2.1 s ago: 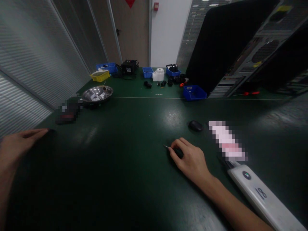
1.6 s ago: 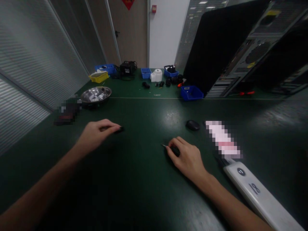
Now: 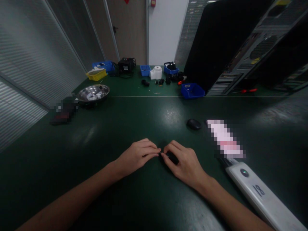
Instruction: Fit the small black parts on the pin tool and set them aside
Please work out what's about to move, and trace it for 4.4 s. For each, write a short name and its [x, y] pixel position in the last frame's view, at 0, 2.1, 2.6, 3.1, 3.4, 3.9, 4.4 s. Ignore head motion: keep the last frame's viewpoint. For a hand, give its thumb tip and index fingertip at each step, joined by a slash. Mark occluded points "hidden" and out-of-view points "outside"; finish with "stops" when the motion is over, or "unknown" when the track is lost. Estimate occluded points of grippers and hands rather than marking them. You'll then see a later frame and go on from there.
black-handled pin tool: [171, 157] [175, 151] [174, 151] [174, 151] [174, 151] [174, 153] [172, 155]
small black plastic part: hidden [27, 142] [26, 143] [94, 146] [142, 148] [154, 148] [157, 150]
left hand: [156, 156]/[163, 154] [31, 142]/[32, 140] [30, 143]/[32, 141] unknown
right hand: [165, 154]/[165, 155] [168, 148]/[170, 150] [168, 148]/[170, 150] [169, 149]/[169, 150] [169, 148]/[170, 149] [169, 149]/[169, 151] [167, 152]/[167, 153]

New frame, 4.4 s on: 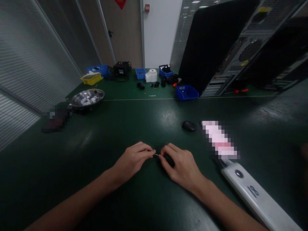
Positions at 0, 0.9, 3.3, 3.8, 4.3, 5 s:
black-handled pin tool: [167, 158] [169, 155] [172, 153] [172, 153] [171, 154] [170, 155]
left hand: [150, 156]/[158, 154] [151, 157]/[161, 148] unknown
right hand: [162, 156]/[162, 158] [163, 152]/[164, 154] [166, 150]/[168, 152] [167, 150]/[168, 152] [166, 150]/[168, 152] [163, 153]/[164, 154]

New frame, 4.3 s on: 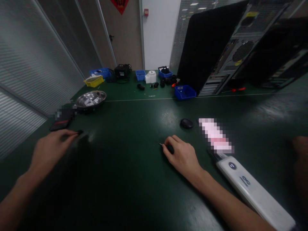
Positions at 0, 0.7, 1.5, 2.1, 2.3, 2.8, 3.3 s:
black-handled pin tool: [169, 148] [168, 150] [167, 151] [166, 153] [166, 153] [168, 149] [169, 149]
right hand: [165, 145]/[166, 147] [162, 147]/[163, 149] [161, 148]/[162, 150] [159, 151]/[159, 153] [159, 151]/[159, 153] [162, 147]/[164, 148] [164, 146]/[165, 147]

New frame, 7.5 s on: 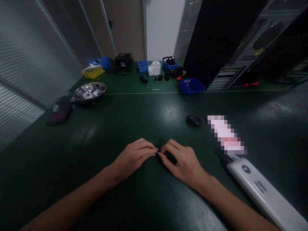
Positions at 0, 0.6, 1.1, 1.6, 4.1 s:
black-handled pin tool: [169, 156] [173, 152] [174, 149] stops
small black plastic part: [155, 151] [149, 146] [156, 148] [137, 150] hidden
left hand: [151, 156]/[159, 153] [150, 153]/[162, 143] [153, 152]/[161, 149] [139, 151]/[147, 145] [74, 131]/[71, 130]
right hand: [162, 154]/[162, 154] [166, 148]/[167, 149] [168, 146]/[169, 147] stops

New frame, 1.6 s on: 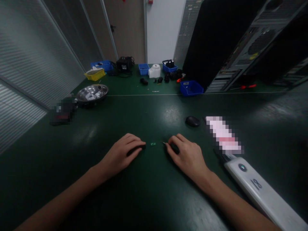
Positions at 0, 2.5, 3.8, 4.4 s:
black-handled pin tool: [173, 147] [173, 148] [172, 151] [171, 153]
small black plastic part: hidden [77, 128] [155, 147] [155, 149]
left hand: [140, 150]/[147, 144] [78, 130]/[74, 129] [152, 149]/[158, 145] [154, 152]/[162, 145]
right hand: [168, 144]/[170, 146] [168, 145]/[169, 146] [165, 149]/[165, 150] [164, 150]/[164, 151]

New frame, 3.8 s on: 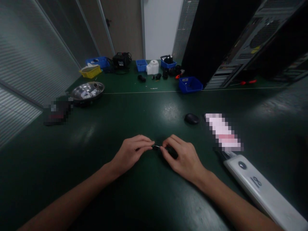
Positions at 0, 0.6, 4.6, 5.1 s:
small black plastic part: hidden hidden [42, 137] [145, 144]
left hand: [150, 148]/[157, 144] [152, 152]/[160, 145] [43, 138]/[40, 137] [140, 146]/[146, 142]

